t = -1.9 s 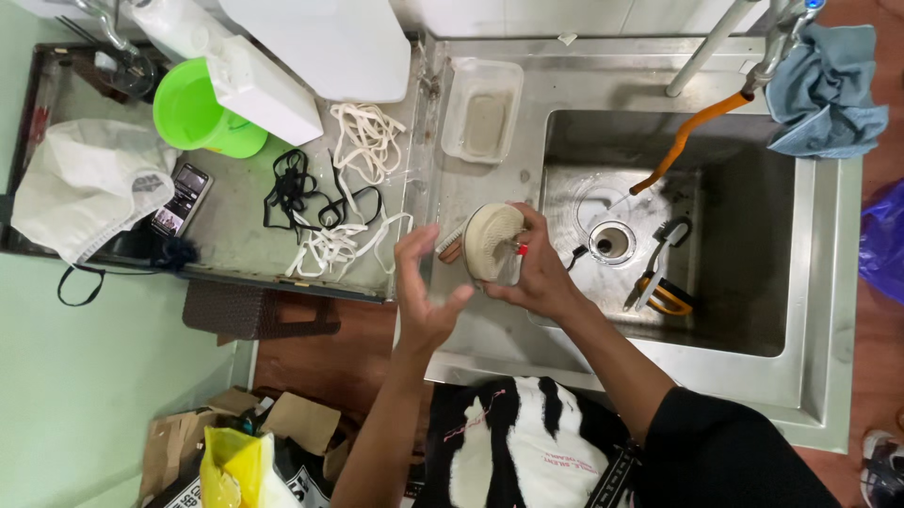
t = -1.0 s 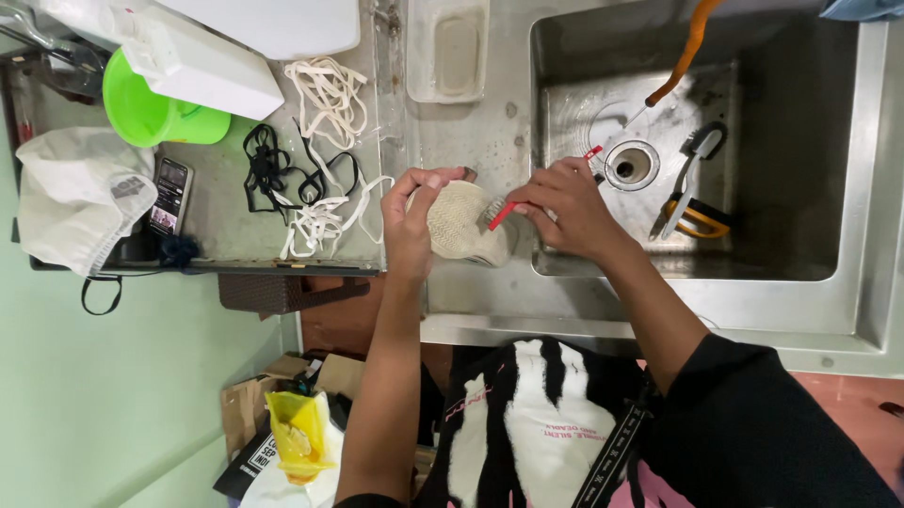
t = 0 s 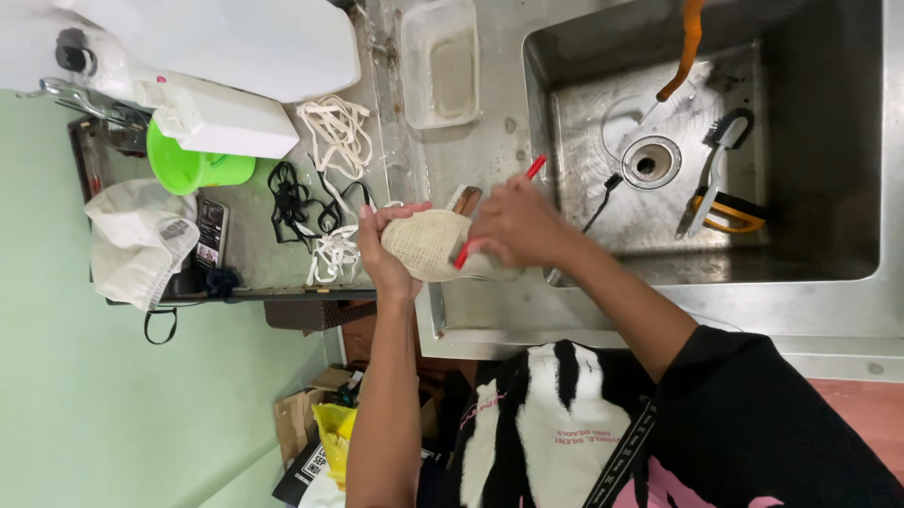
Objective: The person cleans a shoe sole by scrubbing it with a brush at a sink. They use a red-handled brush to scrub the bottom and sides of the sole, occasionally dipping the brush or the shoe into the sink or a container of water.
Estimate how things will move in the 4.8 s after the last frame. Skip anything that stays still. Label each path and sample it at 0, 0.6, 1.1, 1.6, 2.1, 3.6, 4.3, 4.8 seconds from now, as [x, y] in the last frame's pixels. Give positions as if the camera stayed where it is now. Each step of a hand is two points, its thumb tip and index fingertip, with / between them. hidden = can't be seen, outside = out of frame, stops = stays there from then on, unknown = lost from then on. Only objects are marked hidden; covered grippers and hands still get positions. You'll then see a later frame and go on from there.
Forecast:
sneaker with cream sole: [444, 246] [445, 246] [442, 251] [468, 303] [492, 326] [505, 327] [500, 328] [493, 334]
red-handled brush: [499, 213] [499, 215] [496, 237] [534, 309] [560, 335] [561, 333] [558, 318] [546, 336]
left hand: [358, 207]/[409, 215] [357, 205]/[411, 211] [371, 211]/[426, 218] [417, 320]/[416, 313] [484, 404]/[450, 335] [507, 425]/[501, 350] [502, 422]/[499, 356] [488, 425]/[465, 352]
right hand: [467, 247]/[473, 241] [470, 248]/[474, 240] [469, 270]/[482, 256] [530, 294]/[536, 318] [544, 326]/[568, 345] [540, 329]/[570, 349] [538, 313]/[567, 332] [529, 338]/[552, 351]

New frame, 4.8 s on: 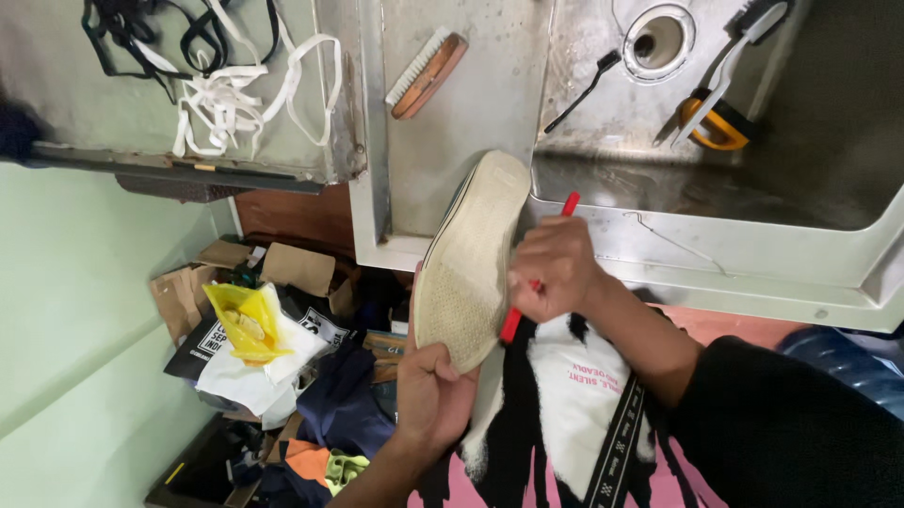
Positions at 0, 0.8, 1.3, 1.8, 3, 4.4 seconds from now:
sneaker with cream sole: [468, 260] [475, 253] [479, 250] [483, 249] [488, 248] [610, 160]
red-handled brush: [540, 271] [565, 275] [580, 268] [582, 242] [564, 290] [703, 312]
left hand: [458, 377]/[425, 276] [478, 364]/[434, 258] [493, 367]/[436, 254] [496, 364]/[439, 251] [486, 364]/[474, 270] [462, 370]/[496, 213]
right hand: [517, 271]/[543, 290] [539, 268]/[566, 298] [550, 259]/[579, 293] [563, 228]/[582, 260] [529, 294]/[567, 313] [634, 367]/[756, 178]

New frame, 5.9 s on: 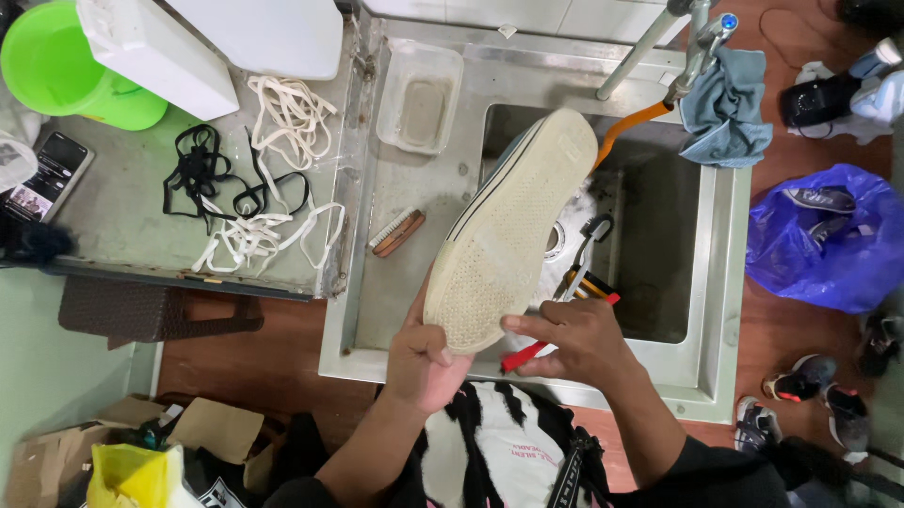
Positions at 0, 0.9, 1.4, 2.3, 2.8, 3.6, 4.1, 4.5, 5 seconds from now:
sneaker with cream sole: [508, 230] [491, 270] [461, 293] [435, 281] [397, 261] [417, 309] [417, 300] [413, 294] [415, 290]
red-handled brush: [557, 334] [527, 363] [572, 290] [477, 339] [485, 297] [457, 337] [454, 308] [456, 294] [455, 294]
left hand: [453, 362]/[459, 243] [393, 374]/[438, 285] [395, 298]/[407, 265] [430, 302]/[433, 206] [409, 279]/[376, 234] [367, 328]/[377, 360] [353, 310]/[379, 344] [344, 285]/[373, 321] [348, 269]/[381, 306]
right hand: [515, 370]/[502, 321] [489, 402]/[486, 321] [536, 352]/[557, 253] [445, 361]/[475, 286] [479, 300]/[472, 286] [425, 367]/[432, 365] [427, 347]/[429, 347] [449, 349]/[428, 327] [425, 324]/[436, 326]

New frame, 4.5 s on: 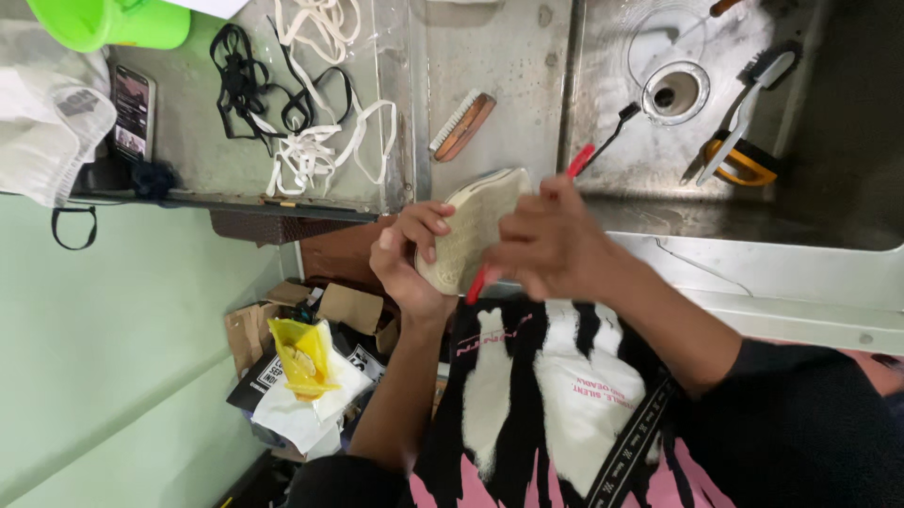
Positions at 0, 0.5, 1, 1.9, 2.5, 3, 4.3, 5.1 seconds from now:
sneaker with cream sole: [473, 230] [475, 225] [480, 227] [478, 219] [487, 250] [478, 249] stops
red-handled brush: [528, 226] [528, 226] [535, 214] [541, 207] [521, 284] [520, 286] [537, 225] [525, 212]
left hand: [388, 230]/[429, 265] [389, 211]/[436, 248] [398, 201]/[455, 239] [390, 195]/[437, 190] [391, 304]/[422, 303] [372, 311]/[413, 319] [393, 301]/[400, 279] [368, 327]/[406, 269]
right hand: [518, 303]/[497, 265] [489, 268]/[506, 266] [486, 253]/[508, 251] [494, 245]/[508, 233] [483, 307]/[504, 317] [479, 309]/[499, 316] [510, 226]/[514, 241] [474, 241]/[490, 235]

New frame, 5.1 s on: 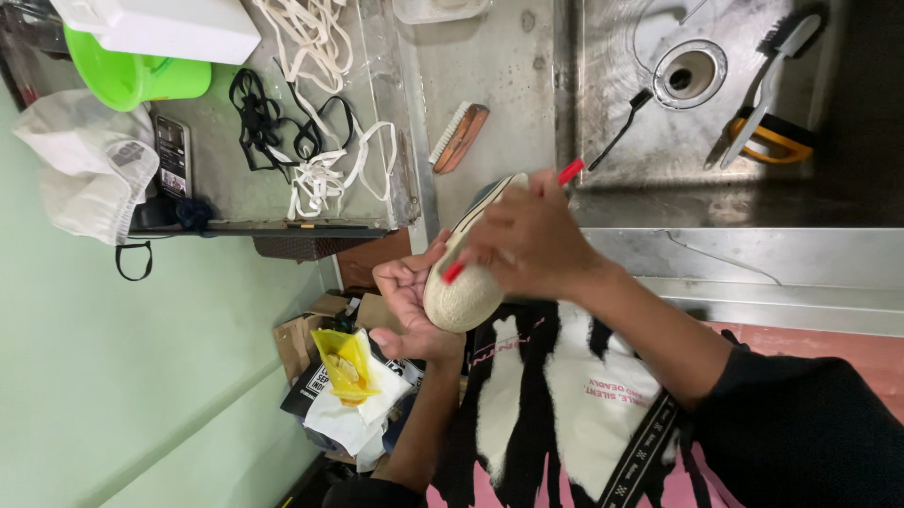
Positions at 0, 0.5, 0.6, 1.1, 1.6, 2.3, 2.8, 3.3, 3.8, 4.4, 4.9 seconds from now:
sneaker with cream sole: [469, 258] [476, 251] [474, 250] [475, 247] [473, 257] [467, 260] [466, 257] [468, 251] [464, 248] [457, 245] [452, 224]
red-handled brush: [511, 222] [522, 232] [510, 247] [504, 241] [505, 232] [502, 234] [562, 193] [524, 218] [496, 235] [492, 235] [497, 218]
left hand: [370, 341]/[406, 282] [373, 340]/[405, 271] [371, 341]/[403, 272] [366, 336]/[396, 279] [378, 320]/[403, 282] [375, 306]/[405, 293] [378, 304]/[404, 294] [380, 300]/[403, 290] [358, 308]/[379, 273] [349, 324]/[376, 257] [355, 201]/[396, 170]
right hand: [461, 253]/[479, 246] [467, 264]/[484, 259] [461, 278]/[474, 272] [453, 261]/[476, 268] [459, 238]/[489, 262] [461, 236]/[476, 254] [525, 186]/[529, 200] [488, 215]/[496, 234] [442, 259]/[461, 264] [440, 253]/[464, 258] [474, 268]/[495, 215]

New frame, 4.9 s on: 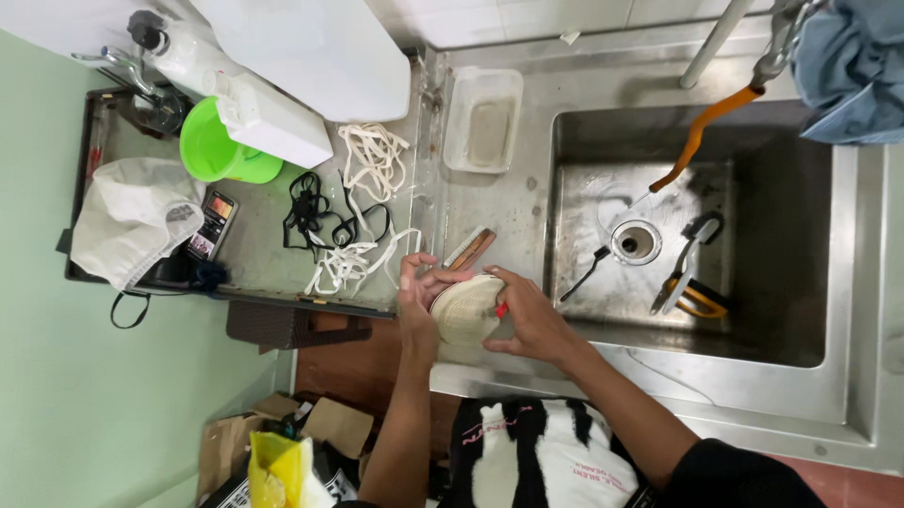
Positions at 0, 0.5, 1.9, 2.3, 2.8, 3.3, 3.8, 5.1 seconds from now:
sneaker with cream sole: [466, 308] [488, 285] [461, 296] [461, 300] [468, 305] [460, 315] stops
red-handled brush: [501, 309] [525, 284] [639, 221] [637, 220] [591, 172] [494, 135] [528, 279] [527, 289]
left hand: [397, 276]/[428, 261] [505, 391]/[473, 337] [448, 346]/[426, 290] [446, 349]/[425, 289] [460, 356]/[437, 303] [446, 370]/[422, 324] [442, 374]/[413, 328] [455, 380]/[423, 337]
right hand: [477, 349]/[500, 307] [492, 271]/[511, 279] [649, 232]/[636, 220] [646, 234]/[640, 215] [598, 189]/[595, 166] [517, 152]/[507, 149] [548, 305]/[534, 273] [549, 326]/[533, 286]

